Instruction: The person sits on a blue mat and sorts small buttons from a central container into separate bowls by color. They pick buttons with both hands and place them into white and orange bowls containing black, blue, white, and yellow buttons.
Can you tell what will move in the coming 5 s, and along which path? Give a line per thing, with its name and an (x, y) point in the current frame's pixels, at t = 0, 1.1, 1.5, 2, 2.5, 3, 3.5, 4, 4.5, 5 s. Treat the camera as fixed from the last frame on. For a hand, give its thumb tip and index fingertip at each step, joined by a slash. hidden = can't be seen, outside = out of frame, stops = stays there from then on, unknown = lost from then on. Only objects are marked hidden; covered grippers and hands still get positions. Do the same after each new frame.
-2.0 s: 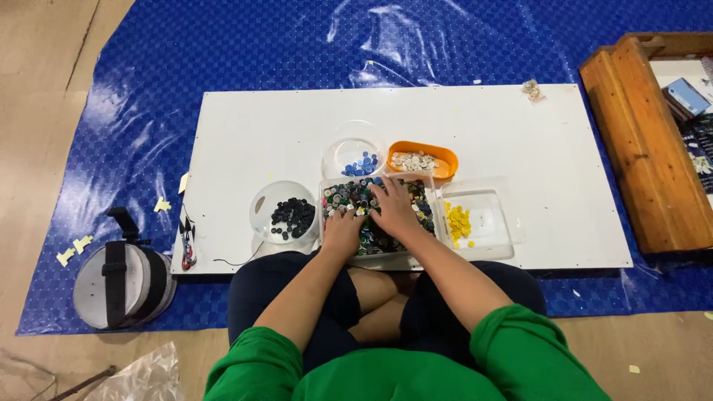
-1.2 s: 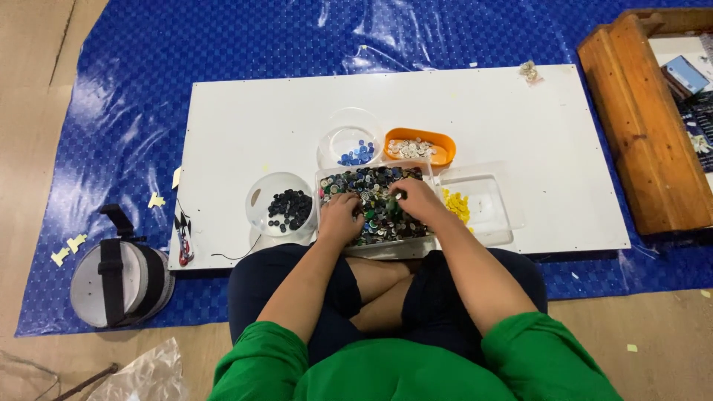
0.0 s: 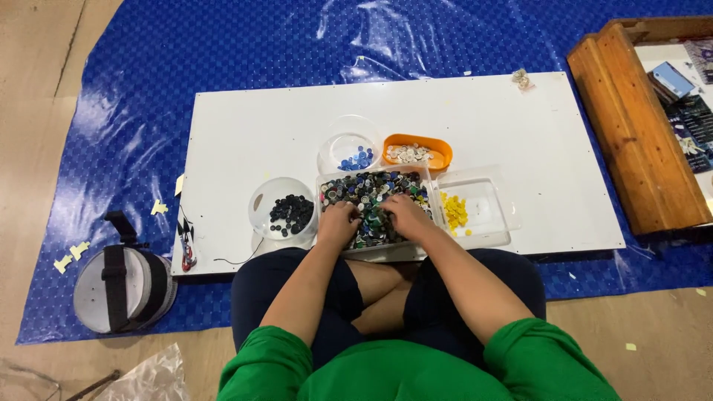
left hand: (358, 221)/(356, 216) (360, 220)/(358, 207) (357, 217)/(354, 197) (350, 213)/(353, 202) (350, 215)/(353, 214) (347, 190)/(343, 182) (342, 170)/(337, 165) (364, 220)/(358, 213) (368, 247)/(348, 204) (367, 254)/(352, 209)
right hand: (392, 213)/(377, 206) (379, 221)/(374, 203) (379, 223)/(374, 216) (379, 226)/(373, 217) (377, 223)/(373, 216) (369, 225)/(364, 215) (370, 225)/(364, 217) (380, 221)/(376, 214) (390, 191)/(404, 177) (368, 206)/(383, 184)

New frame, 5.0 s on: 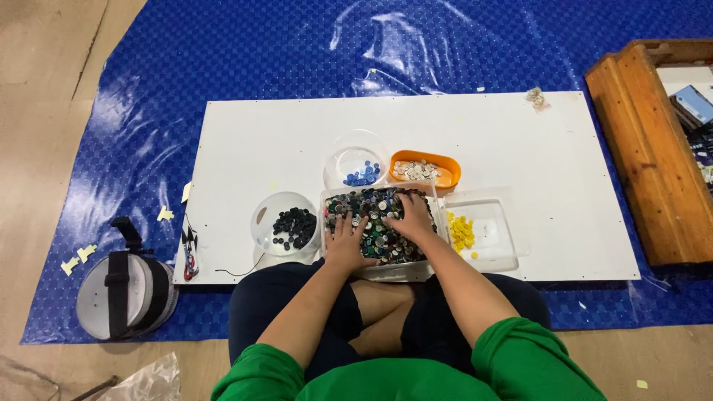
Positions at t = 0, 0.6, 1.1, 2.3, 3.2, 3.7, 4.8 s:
small blue button: hidden hidden hidden hidden hidden (377, 221) (391, 178)
left hand: (378, 264)/(365, 218) (371, 242)/(364, 224) (366, 242)/(357, 211) (362, 232)/(365, 219) (349, 211)/(359, 212) (365, 230)/(369, 225) (374, 231)/(375, 231)
right hand: (381, 216)/(397, 194) (370, 237)/(368, 218) (375, 252)/(365, 231) (413, 212)/(405, 208) (376, 237)/(370, 231) (386, 220)/(379, 216) (390, 175)/(392, 179)

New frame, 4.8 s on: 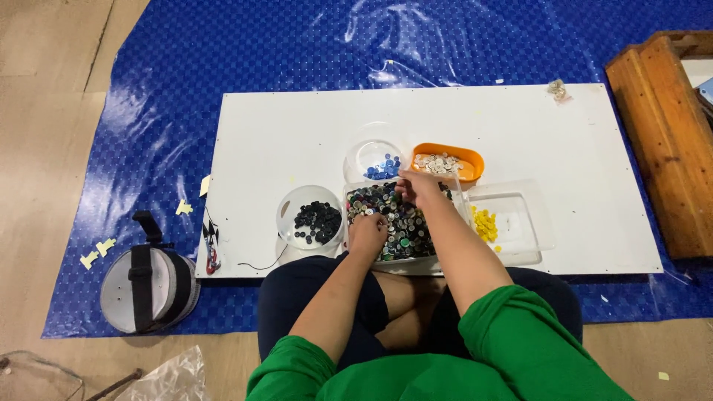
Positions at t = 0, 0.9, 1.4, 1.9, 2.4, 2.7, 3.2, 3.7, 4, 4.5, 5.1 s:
left hand: (382, 227)/(383, 227) (379, 221)/(375, 217) (371, 226)/(369, 221) (368, 233)/(369, 221) (371, 237)/(369, 225) (369, 236)/(367, 223) (364, 232)/(366, 217) (366, 230)/(367, 226) (367, 229)/(367, 228) (366, 230)/(365, 227) (381, 239)/(382, 231)
right hand: (398, 170)/(399, 174) (419, 206)/(436, 195) (403, 202)/(413, 198) (383, 240)/(373, 228) (392, 219)/(400, 199) (384, 226)/(393, 207) (379, 240)/(373, 232) (406, 217)/(390, 217) (384, 231)/(379, 220) (389, 226)/(387, 223) (400, 201)/(399, 203)

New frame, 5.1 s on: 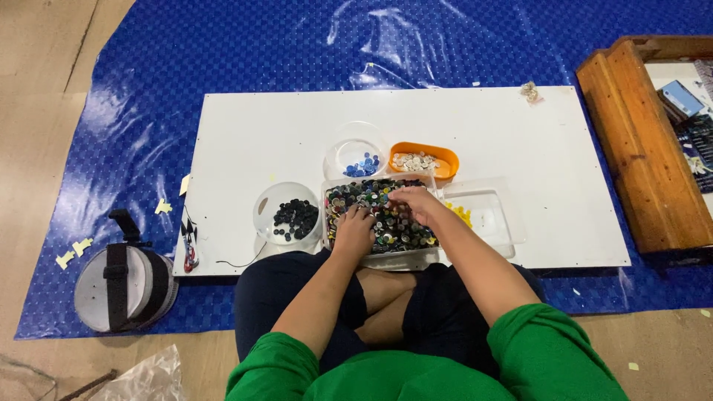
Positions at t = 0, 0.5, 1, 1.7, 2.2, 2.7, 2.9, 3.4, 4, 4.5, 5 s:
small blue button: (388, 196) (378, 171) hidden hidden hidden hidden hidden hidden hidden hidden hidden
left hand: (372, 230)/(373, 223) (376, 236)/(376, 226) (371, 234)/(370, 218) (370, 235)/(369, 220) (362, 226)/(366, 220) (360, 221)/(362, 215) (360, 221)/(362, 213) (362, 218)/(363, 213) (356, 211)/(364, 209) (369, 231)/(367, 214) (365, 229)/(367, 220)
right hand: (390, 193)/(390, 195) (377, 173)/(378, 178) (379, 191)/(382, 191) (388, 244)/(383, 211) (399, 221)/(396, 210) (393, 234)/(391, 218) (398, 226)/(397, 216) (397, 211)/(398, 213) (379, 237)/(380, 205) (393, 228)/(384, 223) (409, 216)/(416, 195)

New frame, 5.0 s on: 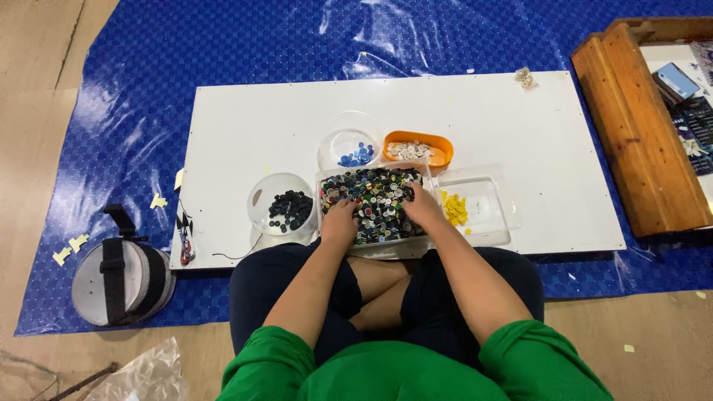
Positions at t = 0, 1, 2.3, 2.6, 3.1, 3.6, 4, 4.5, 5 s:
dark blue button: hidden hidden hidden hidden (393, 206) (378, 182) (364, 148) hidden hidden
small blue button: hidden hidden hidden hidden hidden hidden hidden (367, 206) (371, 177)
left hand: (357, 220)/(359, 210) (360, 216)/(361, 210) (370, 218)/(367, 218) (372, 218)/(369, 218) (374, 218)/(371, 219) (374, 219)/(370, 220) (373, 215)/(367, 211) (364, 204)/(363, 205) (385, 231)/(379, 210)
right hand: (399, 205)/(407, 184) (395, 207)/(384, 189) (389, 212)/(389, 200) (395, 210)/(389, 200) (394, 210)/(391, 200) (379, 184)/(376, 180) (367, 150)/(374, 148) (368, 209)/(369, 205) (373, 172)/(376, 175)

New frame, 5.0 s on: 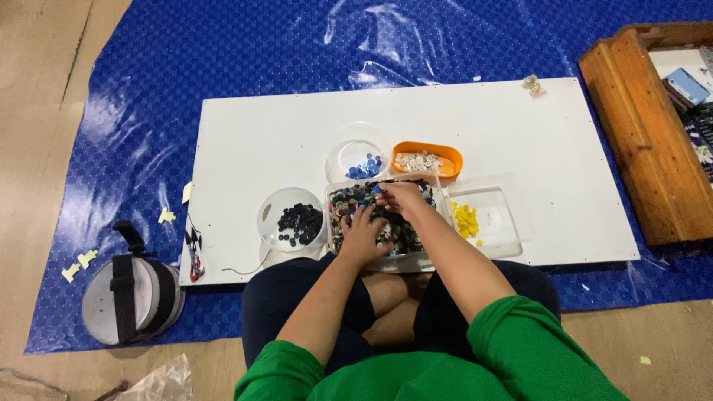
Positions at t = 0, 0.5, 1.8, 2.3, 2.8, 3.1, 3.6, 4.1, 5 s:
small blue button: (377, 189) (380, 161) hidden hidden hidden hidden hidden hidden hidden
left hand: (392, 245)/(385, 224) (383, 238)/(382, 227) (371, 222)/(358, 207) (381, 228)/(379, 204) (379, 231)/(381, 210) (375, 228)/(377, 217) (375, 224)/(373, 222) (365, 215)/(369, 212) (382, 235)/(374, 211)
right hand: (378, 185)/(382, 187) (383, 166)/(387, 170) (403, 209)/(424, 194) (382, 229)/(387, 196) (382, 237)/(384, 203) (391, 229)/(387, 210) (404, 210)/(402, 201) (383, 237)/(381, 214) (415, 207)/(422, 189)

